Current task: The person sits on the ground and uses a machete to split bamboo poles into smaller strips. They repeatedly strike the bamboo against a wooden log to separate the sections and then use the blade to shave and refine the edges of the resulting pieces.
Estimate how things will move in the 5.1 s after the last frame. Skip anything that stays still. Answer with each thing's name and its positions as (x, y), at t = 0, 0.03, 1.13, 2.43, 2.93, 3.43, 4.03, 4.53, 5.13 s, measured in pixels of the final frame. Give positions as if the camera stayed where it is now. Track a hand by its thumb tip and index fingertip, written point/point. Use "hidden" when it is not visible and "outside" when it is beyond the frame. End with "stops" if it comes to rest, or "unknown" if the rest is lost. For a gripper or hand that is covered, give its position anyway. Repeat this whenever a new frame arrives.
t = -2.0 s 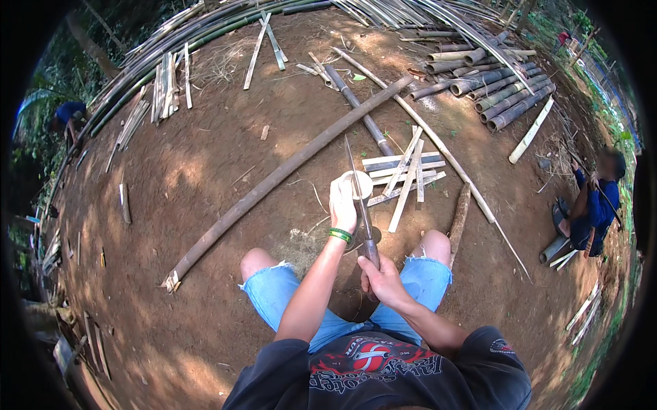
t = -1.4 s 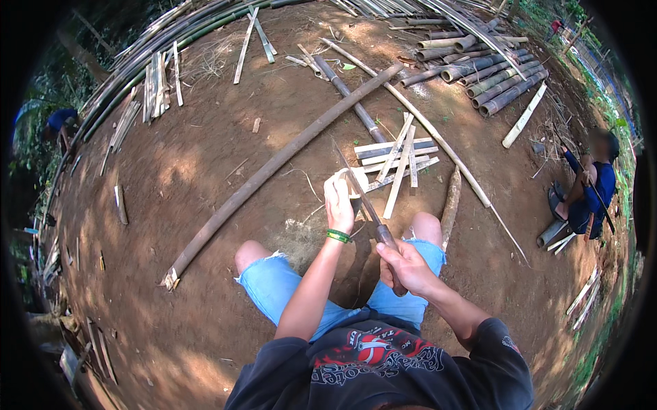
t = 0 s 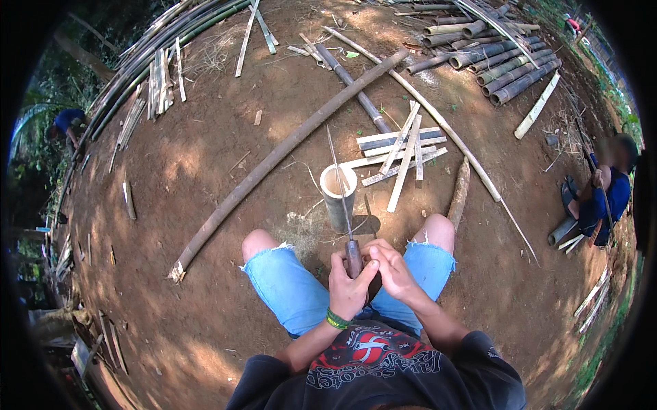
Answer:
machete with wooden handle: (345, 210) (346, 208) (308, 170) (300, 145) (308, 141) (303, 146) (307, 145) (313, 152) (315, 150)
thick pointed wooden club: (459, 197) (459, 197) (501, 153) (352, 196) (394, 170) (385, 169) (337, 189) (344, 192) (323, 143)
left hand: (370, 260)/(356, 261) (371, 262)/(356, 264) (279, 216)/(266, 214) (280, 174)/(274, 167) (285, 170)/(274, 165) (282, 173)/(272, 168) (289, 168)/(280, 161) (292, 173)/(287, 169) (290, 178)/(284, 173)
right hand: (379, 245)/(373, 248) (393, 237)/(387, 239) (485, 208)/(489, 196) (407, 274)/(416, 237) (425, 232)/(435, 206) (408, 226)/(420, 204) (381, 247)/(385, 218) (383, 247)/(384, 218) (380, 247)/(387, 212)

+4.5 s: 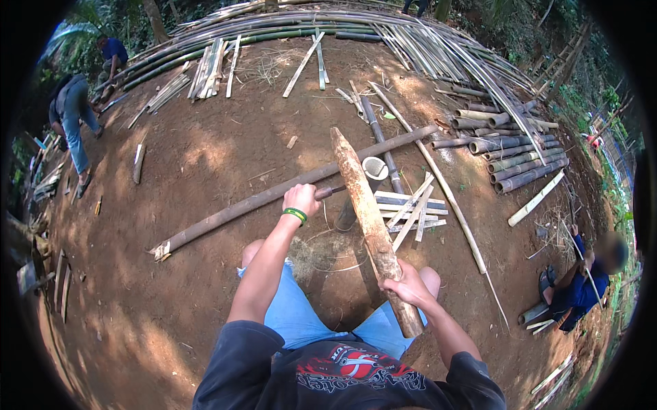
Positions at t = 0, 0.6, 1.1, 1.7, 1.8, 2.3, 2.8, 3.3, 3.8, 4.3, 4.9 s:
machete with wooden handle: (339, 189) (339, 187) (332, 190) (331, 193) (332, 193) (327, 199) (329, 202) (314, 209) (322, 214) (333, 212) (329, 210)
thick pointed wooden club: (374, 223) (376, 180) (443, 153) (459, 148) (451, 162) (425, 178) (420, 161) (329, 199) (330, 188) (426, 149) (410, 174)
left hand: (315, 200)/(311, 195) (309, 204)/(305, 198) (308, 207)/(303, 201) (301, 208)/(297, 202) (303, 206)/(298, 201) (300, 211)/(296, 205) (298, 213)/(298, 210) (296, 218)/(295, 214) (303, 226)/(302, 220) (304, 231)/(306, 224) (301, 226)/(303, 219)
right hand: (381, 282)/(386, 259) (382, 279)/(392, 253) (413, 251)/(427, 228) (418, 236)/(432, 221) (405, 246)/(420, 232) (389, 246)/(402, 235) (385, 237)/(400, 216) (346, 260)/(353, 238) (349, 257)/(359, 237) (395, 223)/(408, 206) (386, 231)/(398, 221)

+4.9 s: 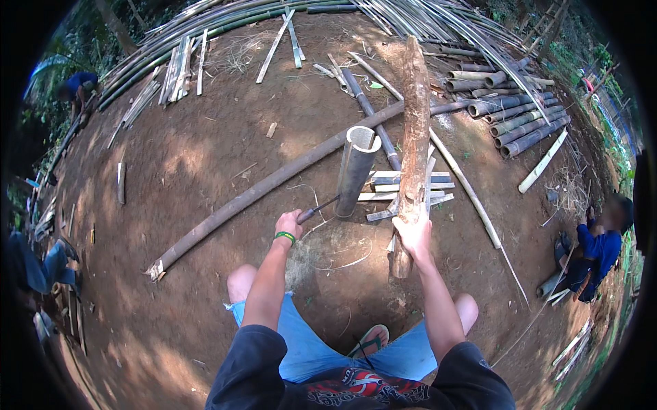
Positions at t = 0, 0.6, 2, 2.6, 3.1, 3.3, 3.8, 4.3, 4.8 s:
machete with wooden handle: (328, 202) (334, 207) (339, 202) (337, 230) (342, 235) (339, 233) (366, 213) (356, 217) (351, 220)
thick pointed wooden club: (415, 154) (391, 229) (441, 252) stops
short dark bamboo section: (355, 171) (355, 171) (322, 162) (323, 192) (311, 188) (307, 184) (326, 205) (357, 235) (377, 230)
left hand: (299, 224)/(301, 216) (303, 226)/(307, 218) (357, 244)/(345, 229) (311, 160)/(309, 154) (299, 177)/(303, 162) (296, 181)/(300, 166) (322, 187)/(319, 182) (337, 195)/(338, 199) (337, 201)/(338, 203)
right hand: (393, 223)/(407, 209) (386, 248)/(395, 238) (346, 220)/(344, 235) (337, 255)/(347, 261) (340, 266)/(343, 267) (337, 259)/(343, 264) (362, 260)/(365, 268) (360, 279)/(366, 286) (355, 281)/(365, 289)

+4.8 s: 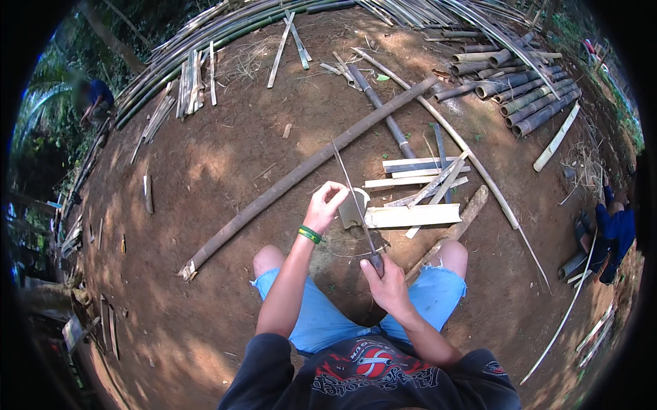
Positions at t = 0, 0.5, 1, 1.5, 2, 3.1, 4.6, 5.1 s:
short dark bamboo section: (351, 208) (350, 208) (355, 209) (358, 210) (364, 207) (355, 210) (363, 204) (358, 205)
right hand: (364, 263)/(375, 270) (362, 265)/(372, 272) (365, 267)/(376, 272) (366, 268)/(378, 272) (373, 262)/(381, 269) (369, 266)/(377, 271) (370, 260)/(379, 266) (377, 257)/(386, 265)

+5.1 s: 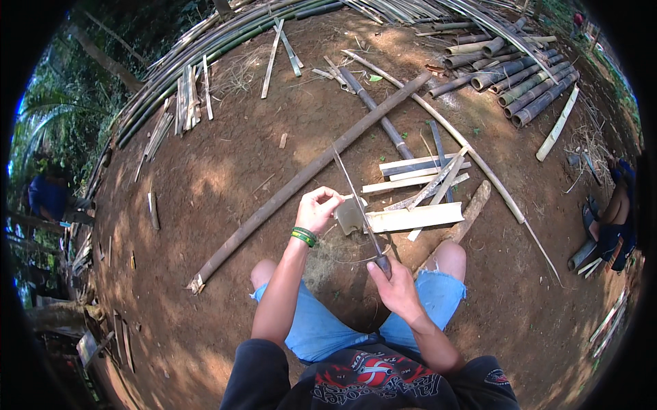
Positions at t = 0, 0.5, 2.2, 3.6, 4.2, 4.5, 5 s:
machete with wooden handle: (360, 210) (355, 215) (356, 215) (368, 239) (425, 172) (467, 187) (485, 180)
short dark bamboo section: (350, 214) (350, 215) (351, 212) (323, 212) (300, 171) (285, 190) (285, 190)
left hand: (340, 197)/(340, 200) (341, 198)/(341, 200) (394, 97)/(403, 40) (302, 204)/(297, 205) (320, 171)/(311, 161) (408, 238)/(408, 221) (379, 230)/(377, 228)
right hand: (371, 266)/(381, 274) (366, 269)/(377, 277) (371, 258)/(382, 265) (371, 258)/(379, 262) (422, 215)/(428, 223) (451, 214)/(453, 225) (461, 215)/(461, 225)

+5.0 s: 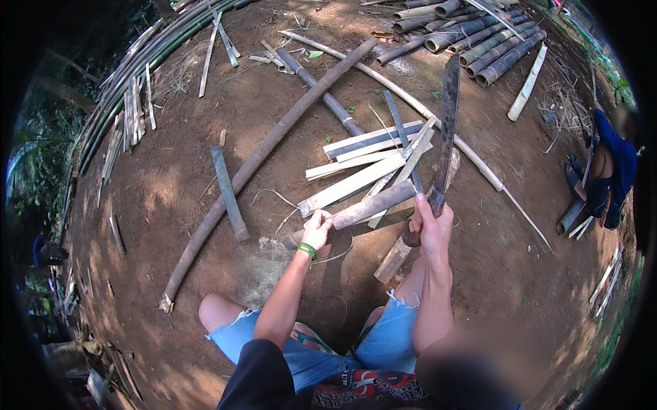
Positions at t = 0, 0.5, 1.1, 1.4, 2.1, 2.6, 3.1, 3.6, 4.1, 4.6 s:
machete with wooden handle: (446, 147) (267, 131) (266, 158) (272, 171) (273, 205) (267, 247) (265, 251) (262, 247) (255, 249) (255, 247)
half-round bamboo piece: (357, 212) (267, 220) (256, 250) (261, 249) (241, 234) (249, 247) (248, 246) (244, 246) (246, 243) (249, 242)
left hand: (331, 222)/(329, 219) (258, 219)/(273, 210) (248, 238)/(255, 231) (250, 231)/(253, 232) (238, 220)/(241, 219) (243, 238)/(251, 233) (259, 243)/(249, 234) (249, 240)/(246, 232) (257, 240)/(249, 232) (257, 238)/(250, 230)
right hand: (420, 195)/(422, 207) (265, 206)/(280, 204) (271, 236)/(283, 229) (279, 234)/(288, 222) (296, 268)/(305, 270) (297, 302)/(312, 309) (293, 305)/(312, 313) (289, 299)/(307, 302) (283, 305)/(305, 303) (284, 303)/(306, 300)

